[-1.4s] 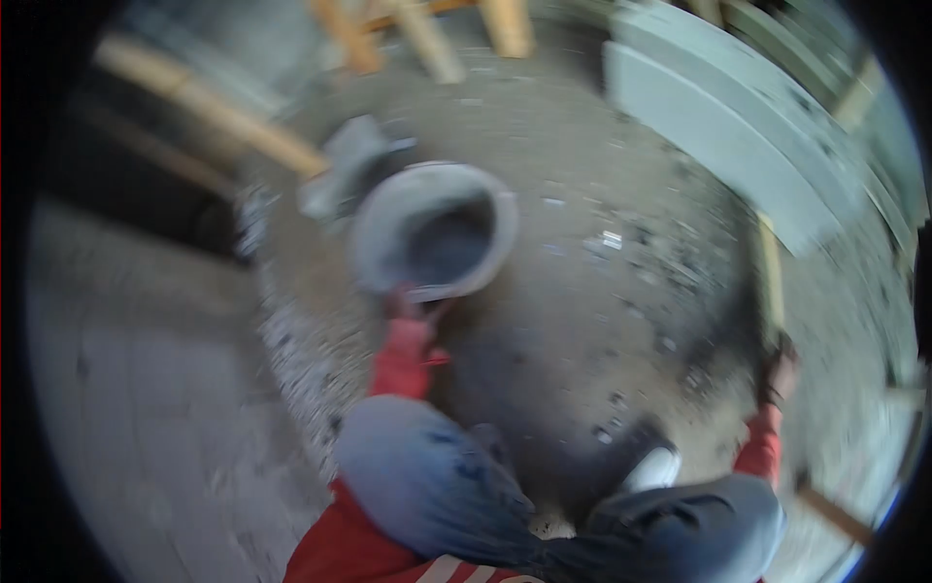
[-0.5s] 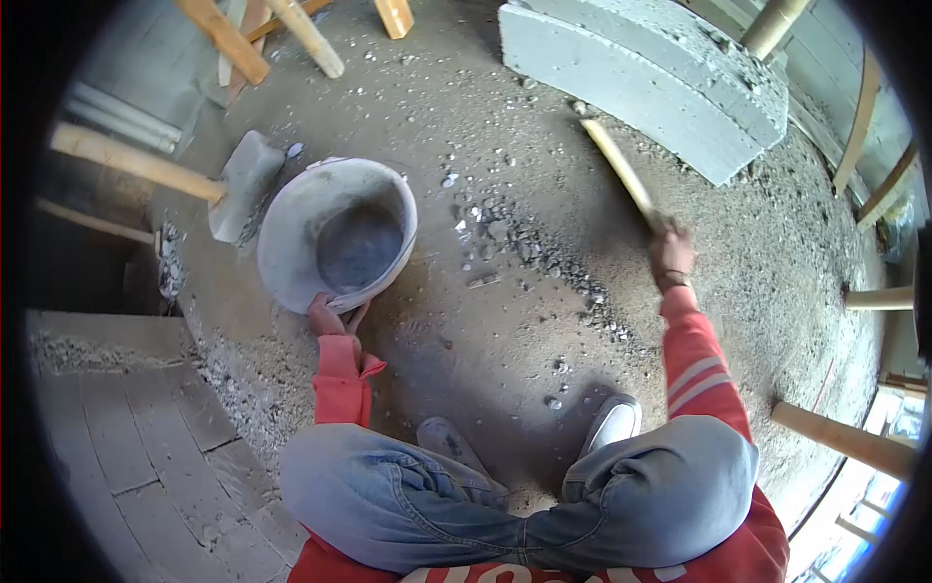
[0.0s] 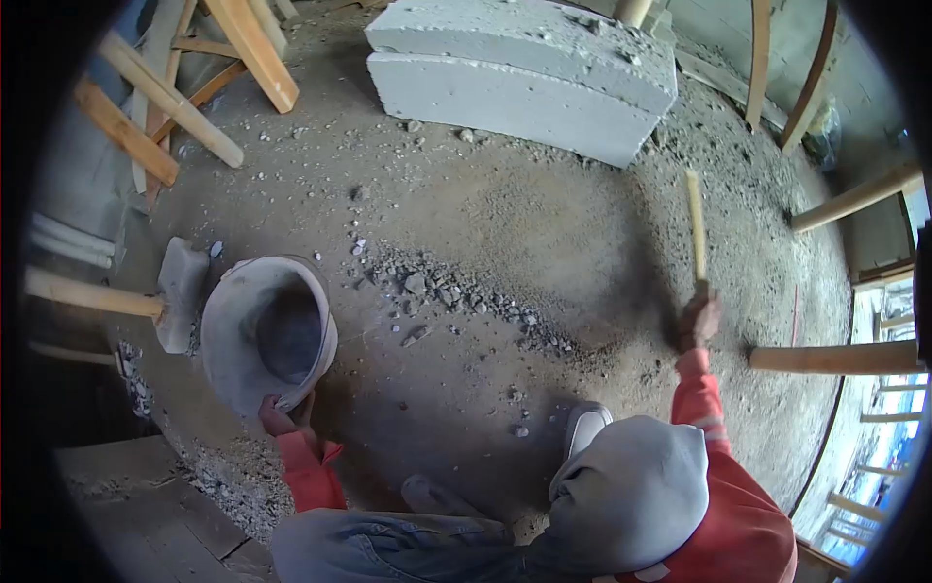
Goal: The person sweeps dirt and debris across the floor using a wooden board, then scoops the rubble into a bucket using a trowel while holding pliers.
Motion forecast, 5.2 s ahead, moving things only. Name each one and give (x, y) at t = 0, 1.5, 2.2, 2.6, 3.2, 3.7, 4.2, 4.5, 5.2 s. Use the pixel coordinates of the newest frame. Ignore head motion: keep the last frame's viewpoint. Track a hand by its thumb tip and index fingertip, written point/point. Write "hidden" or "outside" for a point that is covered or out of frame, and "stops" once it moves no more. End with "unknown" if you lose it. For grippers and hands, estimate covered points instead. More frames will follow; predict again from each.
gray plastic bucket: (269, 335) (277, 331) (282, 332) (273, 339) (275, 342) (211, 406) (223, 472) stops
flat wooden board: (698, 245) (594, 196) (466, 158) (453, 244) (579, 281) (552, 227) (332, 354) (373, 197) (290, 147)
left hand: (273, 391)/(280, 385) (277, 389)/(285, 386) (288, 393)/(287, 385) (279, 397)/(285, 393) (280, 394)/(290, 387) (242, 458)/(244, 451) (247, 503)/(251, 495) stops
right hand: (699, 294)/(701, 284) (622, 220)/(611, 201) (483, 168)/(476, 161) (496, 269)/(482, 249) (595, 339)/(598, 314) (572, 282)/(569, 258) (387, 377)/(370, 358) (427, 232)/(414, 218) (320, 151)/(318, 150)

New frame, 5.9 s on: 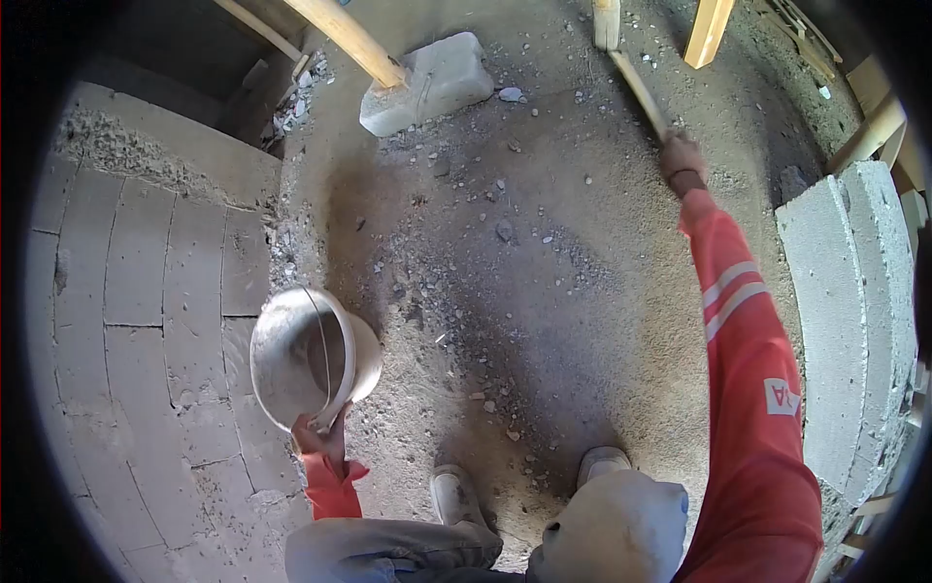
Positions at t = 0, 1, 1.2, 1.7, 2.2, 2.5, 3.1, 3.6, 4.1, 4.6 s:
flat wooden board: (647, 105) (555, 209) (449, 299) (740, 200) (673, 285) (764, 386) hidden (910, 370) (761, 367) (531, 279)
left hand: (310, 411)/(318, 398) (326, 415)/(334, 404) (326, 411)/(327, 399) (323, 418)/(331, 402) (318, 395)/(327, 385) (324, 392)/(329, 382) (333, 386)/(335, 374) (339, 382)/(340, 369) (331, 390)/(332, 375) (321, 396)/(326, 383)
right hand: (665, 147)/(665, 135) (585, 264)/(598, 251) (494, 332)/(489, 313) (744, 259)/(751, 246) (671, 372)/(680, 358) (732, 438)/(750, 421) unknown

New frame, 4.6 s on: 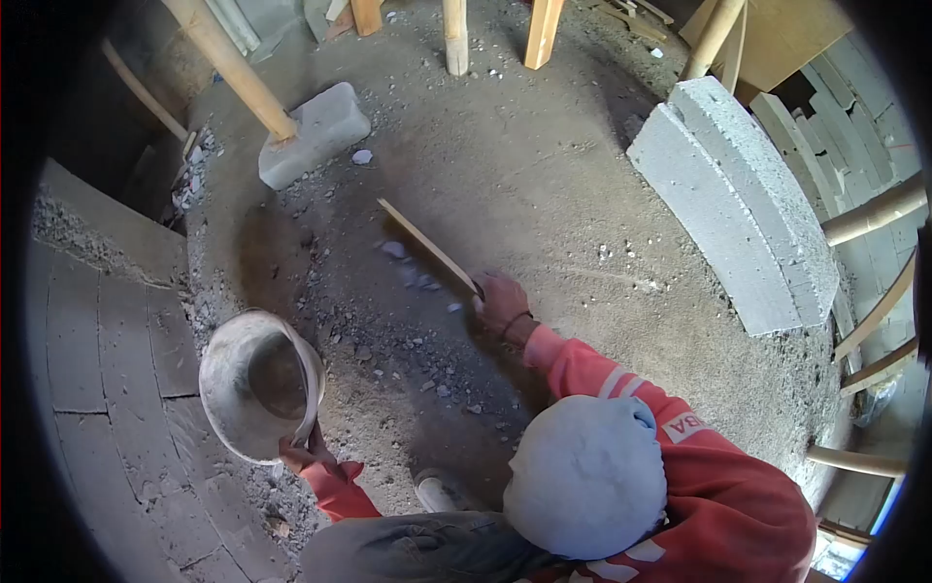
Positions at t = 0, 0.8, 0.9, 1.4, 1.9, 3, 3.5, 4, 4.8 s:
gray plastic bucket: (262, 385) (262, 389) (263, 388) (262, 385) (263, 385) (248, 500) outside hidden hidden
flat wooden board: (440, 255) (630, 127) (620, 114) (565, 164) (523, 189) (341, 297) (435, 387) (565, 533) (552, 582)
left hand: (281, 434)/(281, 423) (283, 443)/(283, 432) (285, 443)/(282, 431) (281, 436)/(280, 424) (281, 436)/(282, 421) (290, 547)/(284, 539) outside unknown
right hand: (484, 292)/(481, 277) (610, 96)/(614, 90) (614, 95)/(611, 89) (567, 180)/(567, 168) (554, 251)/(543, 223) (387, 290)/(371, 276) (447, 339)/(428, 341) (573, 502)/(556, 500) (556, 567)/(544, 563)

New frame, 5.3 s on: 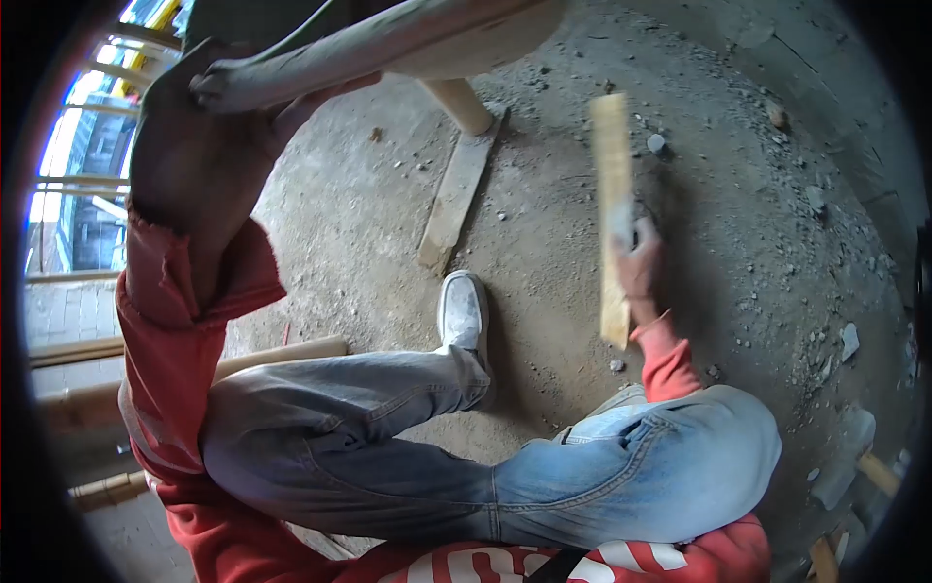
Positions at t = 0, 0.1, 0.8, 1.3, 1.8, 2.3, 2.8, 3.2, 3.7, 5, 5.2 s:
gray plastic bucket: (379, 36) (405, 20) outside (410, 1) outside outside outside outside (781, 72) (773, 117) (768, 108)
flat wooden board: (615, 216) (551, 266) (611, 205) (547, 117) (526, 107) (751, 169) (698, 327) (824, 326) (800, 401) (773, 493) (768, 512)
left hand: (222, 40)/(305, 31) (231, 34)/(303, 26) outside (260, 43)/(254, 43) (218, 48)/(256, 35) (216, 78)/(248, 60) outside/(324, 8) outside (740, 37)/(720, 62) (747, 98)/(731, 97) (742, 99)/(729, 105)
right hand: (613, 232)/(627, 235) (565, 293)/(578, 288) (616, 216)/(629, 215) (544, 126)/(555, 121) (531, 113)/(541, 113) (751, 168)/(761, 170) (703, 363)/(711, 363) (816, 343)/(823, 345) (786, 431)/(792, 428) (766, 485)/(767, 491) (765, 509)/(764, 513)

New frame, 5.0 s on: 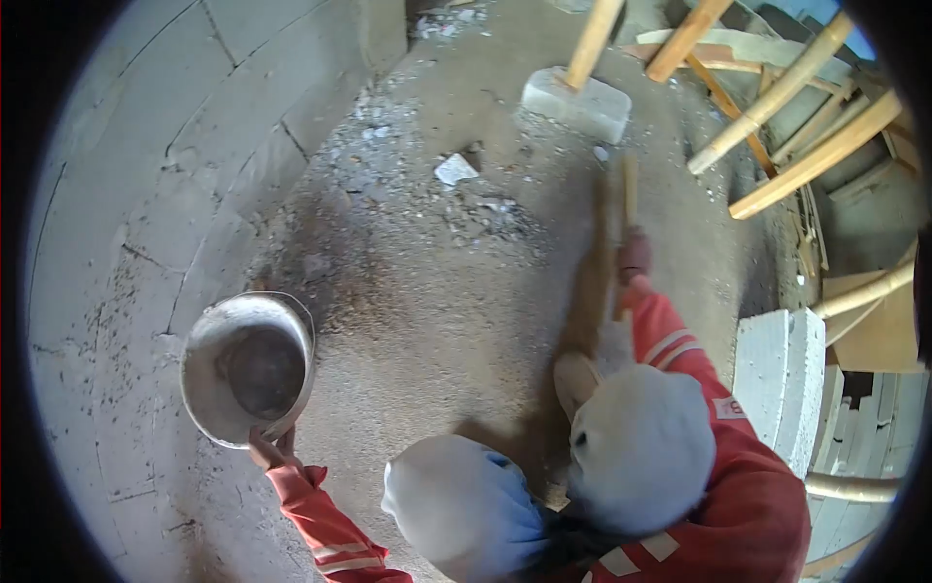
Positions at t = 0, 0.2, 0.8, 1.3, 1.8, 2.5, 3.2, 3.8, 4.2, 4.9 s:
gray plastic bucket: (249, 369) (243, 377) (246, 373) (246, 435) (254, 487) (245, 485) (260, 546) (260, 540) stops
flat wooden board: (629, 226) (649, 217) (448, 147) (495, 261) (457, 133) (335, 330) (340, 228) (264, 438) (292, 322) (288, 339)
left hand: (248, 423)/(252, 419) (251, 429)/(260, 424) (249, 423)/(256, 423) (266, 476)/(280, 473) (279, 516)/(289, 510) (283, 515)/(284, 506) (300, 563)/(302, 557) (304, 563)/(307, 557) (296, 565)/(302, 560) (292, 563)/(298, 556)
right hand: (622, 242)/(628, 236) (647, 225)/(651, 221) (475, 171)/(471, 152) (531, 249)/(520, 239) (479, 139)/(484, 130) (349, 325)/(351, 318) (347, 238)/(353, 222) (259, 440)/(253, 425) (294, 322)/(296, 307) (295, 344)/(296, 331)

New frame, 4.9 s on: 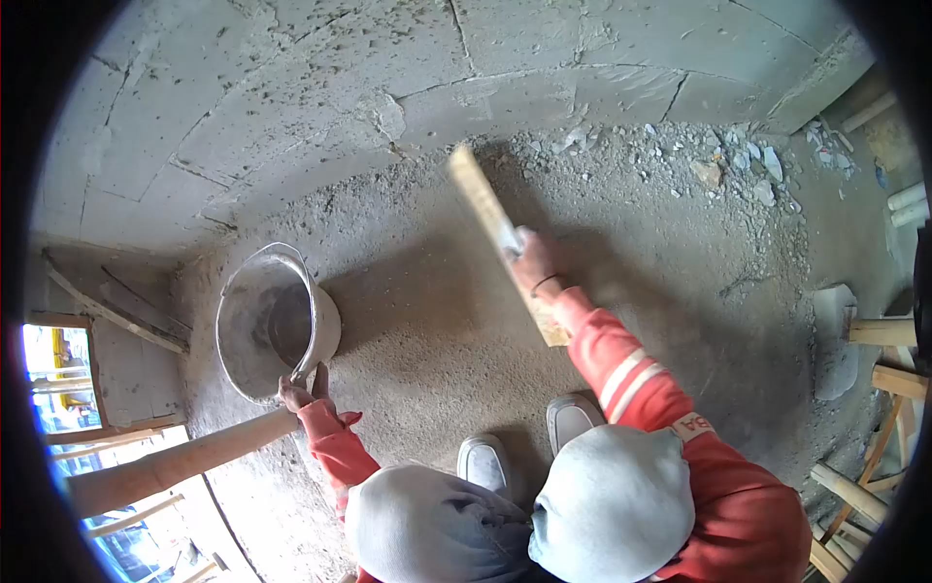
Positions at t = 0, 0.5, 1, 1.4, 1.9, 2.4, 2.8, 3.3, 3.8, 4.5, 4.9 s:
gray plastic bucket: (277, 324) (276, 327) (279, 323) (278, 327) (277, 324) (289, 338) (293, 327) (296, 348) (310, 323) (402, 233) (549, 192)
flat wooden board: (505, 238) (741, 225) (547, 236) (728, 215) (647, 286) (754, 222) (525, 255) (731, 215) (679, 211) (733, 347) (805, 305)
left hand: (281, 374)/(291, 371) (284, 379)/(292, 377) (278, 375)/(288, 375) (277, 377)/(290, 374) (278, 379)/(285, 373) (284, 391)/(294, 387) (283, 384)/(297, 381) (297, 404)/(307, 404) (297, 386)/(304, 383) (359, 301)/(362, 285) (485, 233)/(483, 221)
right hand: (507, 250)/(518, 239) (734, 229)/(744, 230) (556, 256)/(567, 242) (730, 232)/(742, 226) (669, 314)/(679, 297) (756, 246)/(769, 244) (538, 265)/(544, 248) (729, 222)/(740, 227) (690, 236)/(698, 229) (748, 380)/(752, 368) (789, 351)/(801, 342)

